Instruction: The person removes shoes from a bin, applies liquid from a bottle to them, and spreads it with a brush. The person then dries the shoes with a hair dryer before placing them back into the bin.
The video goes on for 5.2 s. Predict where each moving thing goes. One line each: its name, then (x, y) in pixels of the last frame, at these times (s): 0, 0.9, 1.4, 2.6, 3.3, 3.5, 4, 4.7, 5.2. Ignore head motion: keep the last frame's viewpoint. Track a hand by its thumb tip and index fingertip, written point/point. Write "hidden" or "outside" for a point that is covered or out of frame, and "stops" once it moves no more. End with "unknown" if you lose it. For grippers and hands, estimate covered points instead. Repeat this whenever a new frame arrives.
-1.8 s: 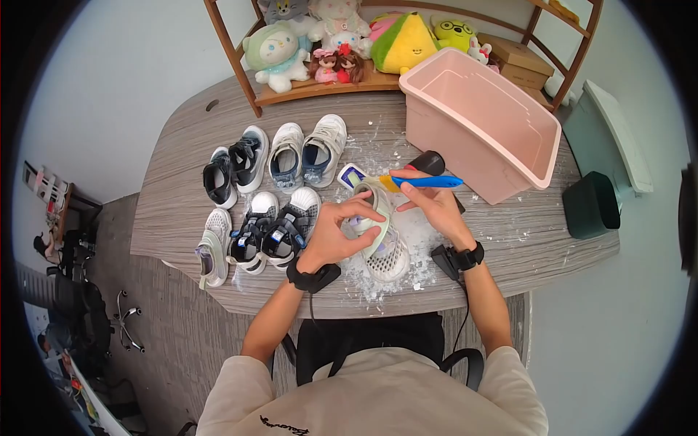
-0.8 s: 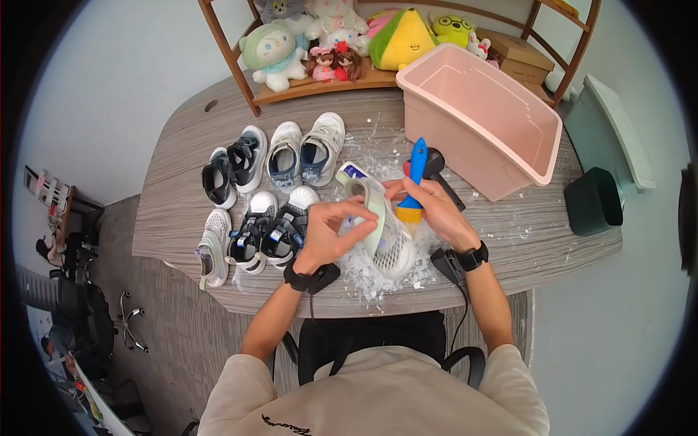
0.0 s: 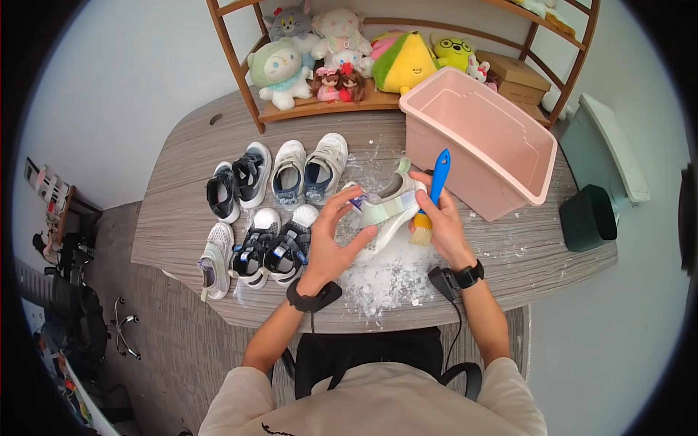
white and pale green mesh shoe: (390, 210) (357, 192) (348, 208) (346, 205) (370, 214) (372, 215) (358, 209) (337, 200) (347, 200)
blue and yellow brush: (432, 198) (424, 211) (406, 223) stops
black and red hair dryer: (430, 178) (430, 178) (430, 178) (427, 194) (424, 179) (423, 179) (409, 188) (384, 209) (401, 194)
left hand: (374, 229)/(361, 192) (348, 206)/(343, 182) (334, 195)/(360, 195) (336, 200)/(353, 196) (351, 208)/(368, 211) (352, 211)/(371, 212) (336, 201)/(360, 200) (313, 193)/(340, 187) (319, 195)/(348, 192)
right hand: (417, 193)/(407, 177) (394, 225)/(386, 200) (409, 208)/(389, 226) (428, 207)/(441, 193) (440, 181)/(409, 195) (443, 181)/(408, 194) (428, 189)/(394, 207) (405, 207)/(378, 230) (419, 203)/(390, 214)

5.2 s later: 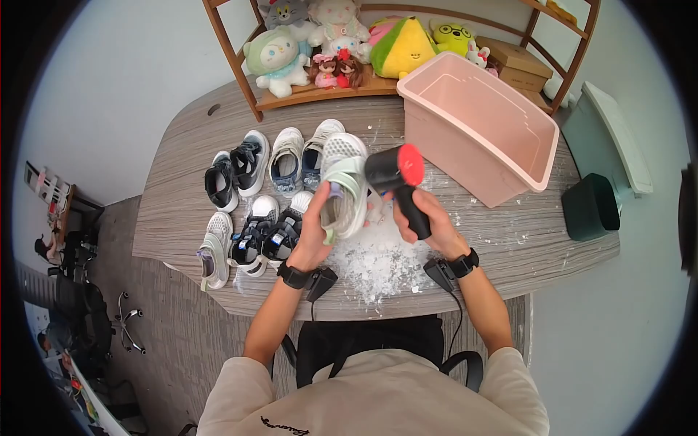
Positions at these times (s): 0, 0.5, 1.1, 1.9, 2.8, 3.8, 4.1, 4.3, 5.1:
white and pale green mesh shoe: (345, 185) (378, 197) (349, 208) (353, 217) (269, 178) (219, 232) (217, 239) (222, 244) (223, 244)
white and pale green mesh shoe: (217, 250) (217, 250) (217, 250) (217, 250) (209, 224) (197, 235) (193, 231) (194, 228) (317, 196)
black and red hair dryer: (398, 178) (444, 158) (392, 191) (409, 174) stops
left hand: (316, 180)/(346, 177) (336, 195)/(347, 173) (326, 183)/(345, 178) (341, 194)/(349, 180) (222, 210)/(207, 189) (202, 229)/(198, 212) (197, 225)/(189, 202) (201, 220)/(193, 195) (335, 158)/(310, 138)
right hand: (417, 188)/(388, 199) (417, 187)/(425, 169) (396, 207)/(383, 213) (414, 199)/(425, 183) (295, 163)/(307, 152) (217, 203)/(230, 197) (224, 212)/(228, 199) (231, 219)/(232, 205) (314, 191)/(323, 164)

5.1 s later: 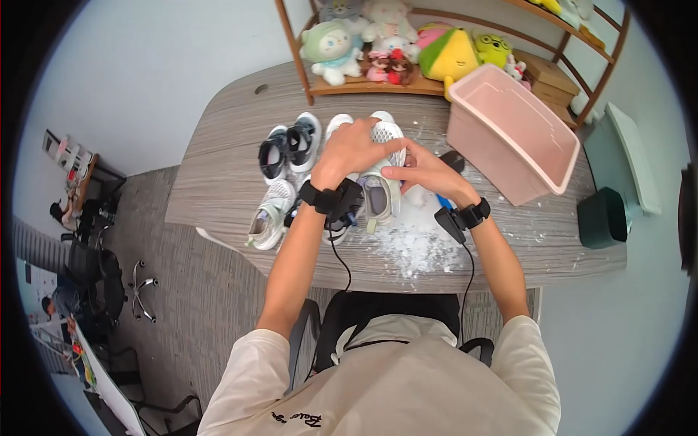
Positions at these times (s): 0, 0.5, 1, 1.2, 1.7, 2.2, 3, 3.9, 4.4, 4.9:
white and pale green mesh shoe: (382, 174) (440, 171) (421, 166) (417, 166) (410, 166) (410, 167) (410, 169) (404, 164) stops
blue and yellow brush: (443, 201) (443, 201) (443, 201) (443, 201) (443, 201) (443, 201) (443, 201) (443, 201) (437, 183) (434, 155)
black and red hair dryer: (453, 162) (453, 162) (453, 165) (452, 169) (451, 156) (453, 150) (456, 148) (461, 159) (469, 155) (469, 155)
left hand: (399, 145)/(374, 125) (451, 184)/(428, 144) (428, 173)/(401, 146) (424, 174)/(397, 148) (414, 169)/(393, 150) (403, 168)/(399, 156) (396, 167)/(406, 164) (387, 165)/(399, 162) (386, 163)/(398, 160) (389, 163)/(389, 154)
right hand: (383, 169)/(385, 149) (453, 149)/(449, 146) (449, 182)/(457, 179) (453, 181)/(466, 174) (449, 171)/(464, 169) (463, 156)/(442, 167) (465, 156)/(440, 167) (452, 178)/(468, 168) (443, 200)/(451, 193) (449, 171)/(447, 151)

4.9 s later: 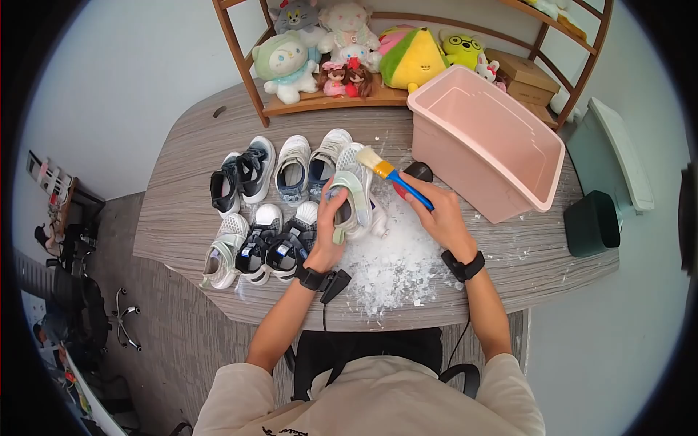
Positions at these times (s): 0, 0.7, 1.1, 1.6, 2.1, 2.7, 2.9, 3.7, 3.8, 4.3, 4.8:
white and pale green mesh shoe: (352, 190) (360, 189) (395, 231) (387, 217) (363, 190) (362, 189) (352, 186) (385, 198) (381, 195) (351, 180) (333, 196)
blue and yellow brush: (394, 177) (431, 157) (412, 159) (407, 182) (394, 178) (413, 168) (405, 179) (447, 150) (441, 157) (434, 185) (417, 197)
left hand: (340, 192)/(343, 179) (351, 199)/(350, 175) (381, 264)/(401, 205) (363, 218)/(362, 181) (350, 187)/(357, 177) (349, 186)/(358, 174) (340, 183)/(350, 171) (381, 231)/(370, 174) (374, 218)/(364, 175) (321, 179)/(336, 175) (296, 179)/(332, 175)
right hand: (411, 195)/(408, 172) (442, 189)/(430, 168) (430, 183)/(422, 171) (416, 205)/(413, 203) (392, 208)/(396, 198) (425, 185)/(424, 171) (418, 195)/(415, 180) (469, 171)/(460, 164) (469, 171)/(461, 164) (466, 168)/(453, 172) (441, 177)/(428, 179)

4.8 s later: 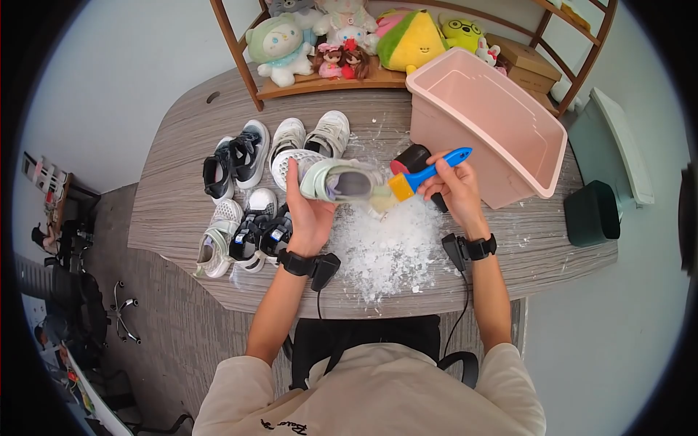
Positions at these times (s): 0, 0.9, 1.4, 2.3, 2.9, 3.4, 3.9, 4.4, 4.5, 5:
white and pale green mesh shoe: (329, 179) (358, 212) (334, 194) (339, 200) (345, 203) (360, 216) (358, 215) (346, 207) stops
blue and yellow brush: (417, 180) (402, 164) (405, 188) (405, 222) stops
white bottle with blue label: (377, 201) (377, 201) (377, 201) (362, 183) (393, 157) (427, 161) (427, 173) (416, 197) (419, 200) (423, 208)
left hand: (290, 162)/(328, 158) (342, 171)/(364, 179) (300, 164)/(326, 163) (310, 165)/(336, 166) (321, 166)/(344, 169) (348, 175)/(368, 181) (349, 175)/(368, 182) (326, 169)/(353, 171) (326, 170)/(354, 172) (319, 169)/(348, 171)
right hand: (441, 159)/(428, 162) (427, 170)/(410, 156) (426, 190)/(408, 185) (383, 219)/(374, 190) (394, 181)/(385, 175) (408, 176)/(408, 160) (405, 185)/(412, 162) (394, 221)/(397, 192) (398, 227)/(399, 196) (410, 235)/(402, 204)

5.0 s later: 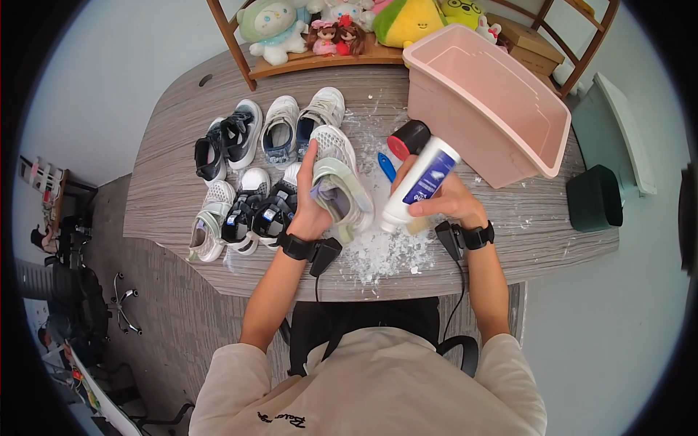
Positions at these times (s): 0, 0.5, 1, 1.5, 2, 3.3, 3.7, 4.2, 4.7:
white and pale green mesh shoe: (339, 181) (338, 152) (373, 144) (374, 180) (377, 194) (333, 141) (327, 142) (333, 145) (352, 156)
black and red hair dryer: (410, 141) (410, 141) (410, 141) (410, 141) (410, 141) (410, 141) (410, 141) (416, 145) (427, 124)
white bottle with blue label: (422, 183) (418, 167) (456, 137) (449, 145) (463, 134) (411, 188) (386, 201) stops
left hand: (312, 144)/(343, 146) (306, 139)/(330, 138) (362, 170)/(367, 155) (377, 219)/(380, 178) (370, 224)/(386, 183) (337, 154)/(341, 139) (310, 141)/(340, 132) (313, 141)/(347, 134) (320, 146)/(363, 145)
right hand: (409, 212)/(399, 180) (406, 176)/(388, 165) (440, 133)/(423, 125) (439, 133)/(411, 136) (442, 129)/(425, 125) (382, 191)/(389, 184) (396, 187)/(396, 171) (419, 170)/(432, 152) (440, 137)/(409, 148)

